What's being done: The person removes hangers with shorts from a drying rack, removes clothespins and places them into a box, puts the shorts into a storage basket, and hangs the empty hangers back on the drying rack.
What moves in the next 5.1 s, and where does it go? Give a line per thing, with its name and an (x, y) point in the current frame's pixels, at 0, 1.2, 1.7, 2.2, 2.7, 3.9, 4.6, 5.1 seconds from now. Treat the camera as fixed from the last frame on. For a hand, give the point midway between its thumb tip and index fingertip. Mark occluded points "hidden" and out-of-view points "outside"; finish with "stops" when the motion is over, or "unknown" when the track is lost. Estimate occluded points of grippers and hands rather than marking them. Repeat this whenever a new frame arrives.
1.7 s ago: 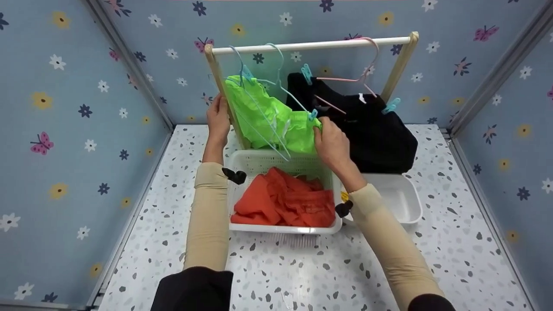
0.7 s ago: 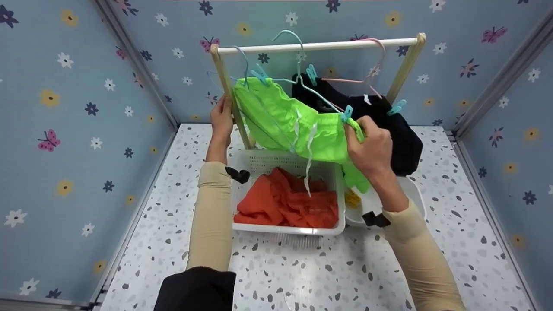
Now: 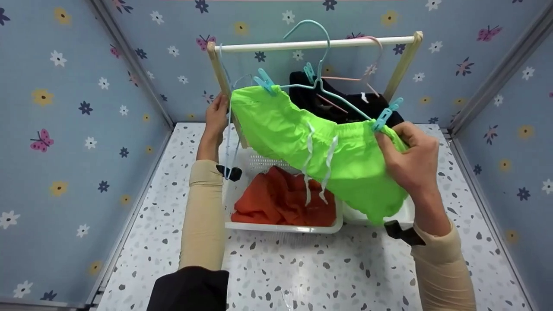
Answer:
neon green shorts: (318, 151) (280, 177) (278, 191) (282, 199) (285, 204) (288, 208) stops
mint green wire hanger: (317, 96) (266, 124) (267, 144) (283, 157) (294, 167) (296, 172) stops
turquoise clothespin: (382, 119) (331, 134) (322, 149) (331, 163) (336, 178) (343, 185) (367, 182) (368, 179)
turquoise clothespin: (265, 81) (209, 120) (217, 143) (237, 155) (249, 163) (254, 170) stops
left hand: (221, 90) (187, 129) (199, 155) (213, 165) (222, 170) (227, 177) stops
right hand: (375, 134) (329, 143) (321, 155) (326, 165) (329, 169) (344, 173) (370, 171) (367, 164)

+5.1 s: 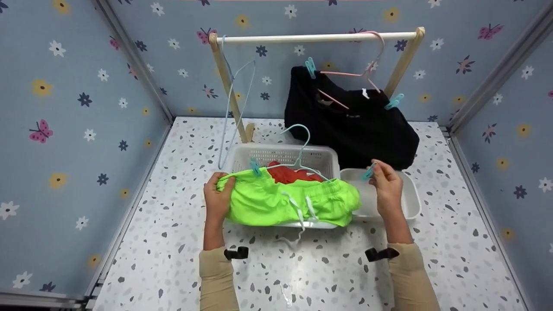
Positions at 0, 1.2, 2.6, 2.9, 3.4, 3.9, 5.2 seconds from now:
mint green wire hanger: (297, 169) (297, 169) (300, 170) (307, 171) (322, 177) (333, 180) (321, 176)
turquoise clothespin: (368, 174) hidden (357, 185) stops
turquoise clothespin: (255, 167) (255, 167) (257, 169) (264, 168) (281, 173) (288, 177) (304, 185)
left hand: (227, 173) (228, 173) (229, 174) (232, 174) (243, 179) stops
right hand: (367, 159) (345, 175) (343, 161) (328, 175) (282, 171) (281, 173) (300, 180)

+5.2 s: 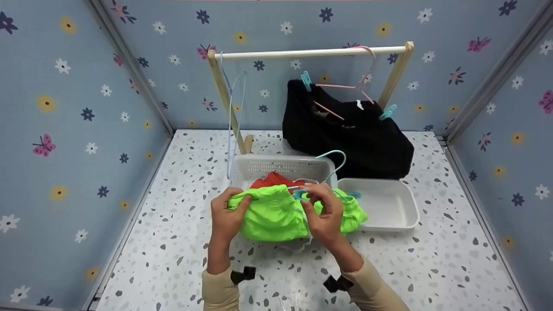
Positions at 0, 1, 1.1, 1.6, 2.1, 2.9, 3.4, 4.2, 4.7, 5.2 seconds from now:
mint green wire hanger: (318, 186) (312, 187) (312, 187) (311, 187) (311, 188) (310, 188) (309, 187) (305, 185) (294, 180) (283, 179)
turquoise clothespin: (300, 195) (364, 192) (366, 189) (365, 184) hidden hidden hidden hidden hidden hidden
left hand: (243, 193) (237, 201) (237, 201) (237, 201) (237, 201) (236, 201) (236, 201) (233, 201) (233, 195) (236, 195)
right hand: (296, 190) (358, 188) (360, 186) (352, 180) (345, 181) (344, 174) (343, 181) (332, 197) (329, 183) (322, 180)

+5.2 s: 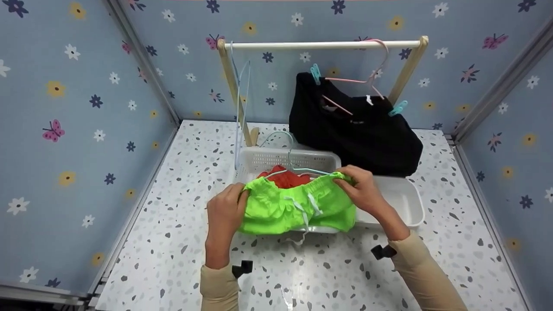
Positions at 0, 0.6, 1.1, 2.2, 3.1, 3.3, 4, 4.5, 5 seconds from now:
neon green shorts: (296, 206) (289, 205) (285, 205) (283, 202) (284, 200) (284, 199) (281, 194) (277, 192) (283, 195)
mint green wire hanger: (289, 173) (279, 173) (278, 177) (264, 172) (258, 169) (256, 169) (245, 166) (240, 157) (261, 160)
left hand: (241, 186) (245, 184) (250, 183) (236, 179) (232, 176) (230, 176) (217, 175) (209, 171) (231, 169)
right hand: (328, 175) (318, 174) (302, 178) (324, 169) (335, 164) (335, 162) (331, 149) (322, 151) (320, 162)

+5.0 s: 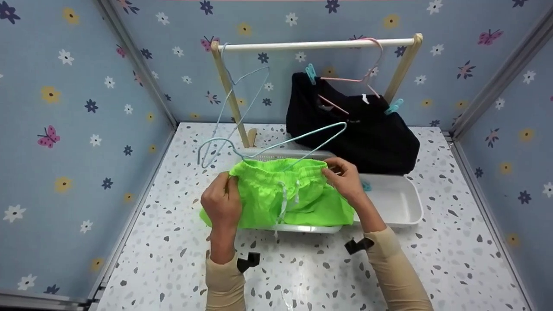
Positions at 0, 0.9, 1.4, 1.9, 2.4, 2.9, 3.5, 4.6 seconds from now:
neon green shorts: (281, 196) (285, 199) (285, 202) (286, 204) (287, 205) (289, 203) (289, 202) (292, 197)
mint green wire hanger: (257, 162) (285, 164) (292, 172) (297, 176) (303, 180) (314, 177) (326, 177) (345, 172)
left hand: (227, 171) (255, 165) (263, 172) (268, 172) (273, 172) (274, 168) (269, 168) (251, 166)
right hand: (317, 163) (329, 182) (336, 192) (344, 175) (346, 183) (360, 183) (371, 185) (391, 187)

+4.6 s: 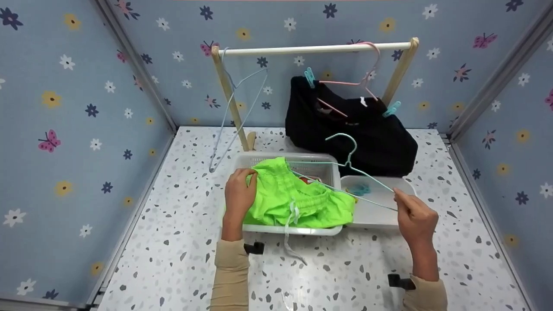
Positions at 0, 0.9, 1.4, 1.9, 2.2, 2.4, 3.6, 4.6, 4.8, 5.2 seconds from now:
mint green wire hanger: (344, 175) (338, 163) (311, 149) (301, 123) (287, 110) (281, 106) (255, 102) (247, 107) stops
left hand: (251, 169) (219, 126) (209, 93) (209, 79) (215, 76) (219, 80) (220, 81) (221, 83) (219, 87) (207, 124)
right hand: (390, 188) (371, 198) (342, 191) (317, 172) (304, 158) (296, 153) (254, 137) (261, 156) (271, 159) (311, 171)

